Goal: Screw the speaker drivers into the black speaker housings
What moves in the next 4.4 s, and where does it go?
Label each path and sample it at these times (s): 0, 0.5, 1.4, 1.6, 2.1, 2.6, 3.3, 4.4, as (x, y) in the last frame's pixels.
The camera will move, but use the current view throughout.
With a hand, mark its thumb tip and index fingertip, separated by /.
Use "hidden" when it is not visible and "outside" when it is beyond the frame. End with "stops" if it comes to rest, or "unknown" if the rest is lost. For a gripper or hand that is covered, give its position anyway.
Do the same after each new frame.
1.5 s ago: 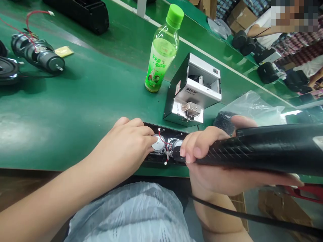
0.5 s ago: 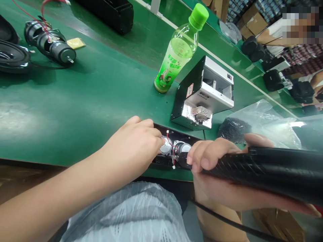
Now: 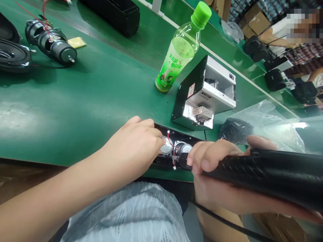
black electric screwdriver: (257, 171) (259, 176) (272, 203) hidden outside hidden (261, 108) (268, 111)
black speaker housing: (169, 148) (169, 148) (171, 152) (169, 149) (180, 152) (182, 151) (180, 150) (179, 149)
left hand: (157, 148)/(155, 154) (157, 148)/(154, 153) (151, 155)/(155, 122) (146, 156)/(147, 117) (155, 161)/(158, 120) (161, 165)/(163, 119) (165, 169)/(167, 118) (167, 167)/(167, 118)

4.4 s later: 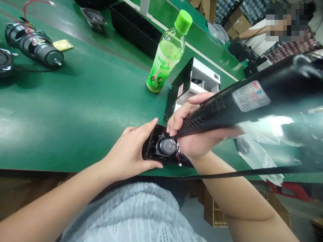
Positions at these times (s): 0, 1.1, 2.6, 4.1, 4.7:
black electric screwdriver: (235, 106) (321, 60) (218, 134) (227, 185) (223, 184)
black speaker housing: (172, 147) (178, 148) (163, 149) (158, 157) (156, 157)
left hand: (162, 164)/(159, 117) (154, 159)/(152, 118) (161, 168)/(160, 119) stops
right hand: (265, 121)/(194, 102) outside/(273, 52) (219, 124)/(210, 108) unknown

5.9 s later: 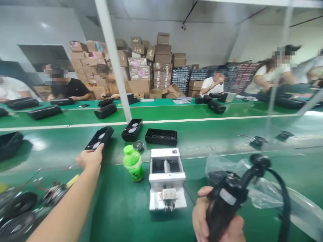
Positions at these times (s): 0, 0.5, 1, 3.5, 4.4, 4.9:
black electric screwdriver: (222, 205) (212, 197) (203, 190) (198, 184) stops
black speaker housing: (161, 136) (161, 136) (167, 131) outside stops
round speaker driver with red wire: (139, 146) (139, 146) (139, 146) (186, 117) (199, 231) (221, 212)

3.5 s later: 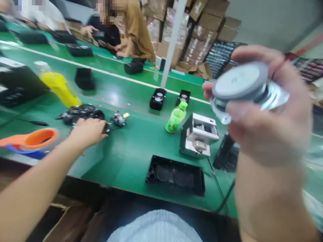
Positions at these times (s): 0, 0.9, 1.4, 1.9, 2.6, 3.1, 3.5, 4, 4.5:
round speaker driver with red wire: (245, 91) (197, 177) (222, 171) (189, 181) (179, 188) (176, 189) (177, 191) (176, 194) (174, 193)
round speaker driver with red wire: (101, 128) (121, 153) (133, 166) (161, 169) (167, 172) (168, 171) stops
right hand: (227, 108)/(235, 56) (199, 182)/(200, 166) (220, 173)/(210, 157) (191, 184)/(188, 171) (181, 183)/(192, 177) (193, 182)/(188, 179) (188, 187)/(188, 177) (188, 187)/(187, 177) (187, 187)/(186, 176)

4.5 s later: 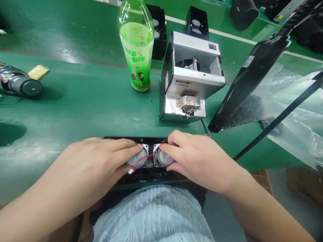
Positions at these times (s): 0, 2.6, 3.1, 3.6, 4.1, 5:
black electric screwdriver: (245, 84) (313, 85) outside hidden hidden hidden
black speaker housing: (150, 160) (142, 157) (140, 154) (135, 157) (138, 159) (137, 160)
left hand: (136, 159)/(143, 149) (149, 166)/(154, 150) (158, 157)/(159, 148) (154, 155)/(160, 149) (157, 163)/(164, 148) (156, 163)/(159, 161)
right hand: (171, 167)/(167, 153) (289, 105)/(262, 97) outside/(276, 92) unknown

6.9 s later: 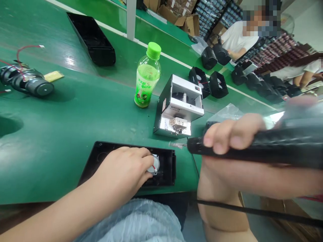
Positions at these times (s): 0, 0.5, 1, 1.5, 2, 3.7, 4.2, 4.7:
black electric screwdriver: (262, 147) (258, 163) (253, 181) (219, 178) (208, 190) hidden (178, 140) (166, 138)
left hand: (146, 170)/(146, 169) (147, 170)/(146, 166) (146, 170)/(150, 163) (148, 169)/(152, 161) (149, 170)/(153, 162) (145, 191)/(153, 179) (148, 193)/(154, 178) (148, 191)/(155, 179)

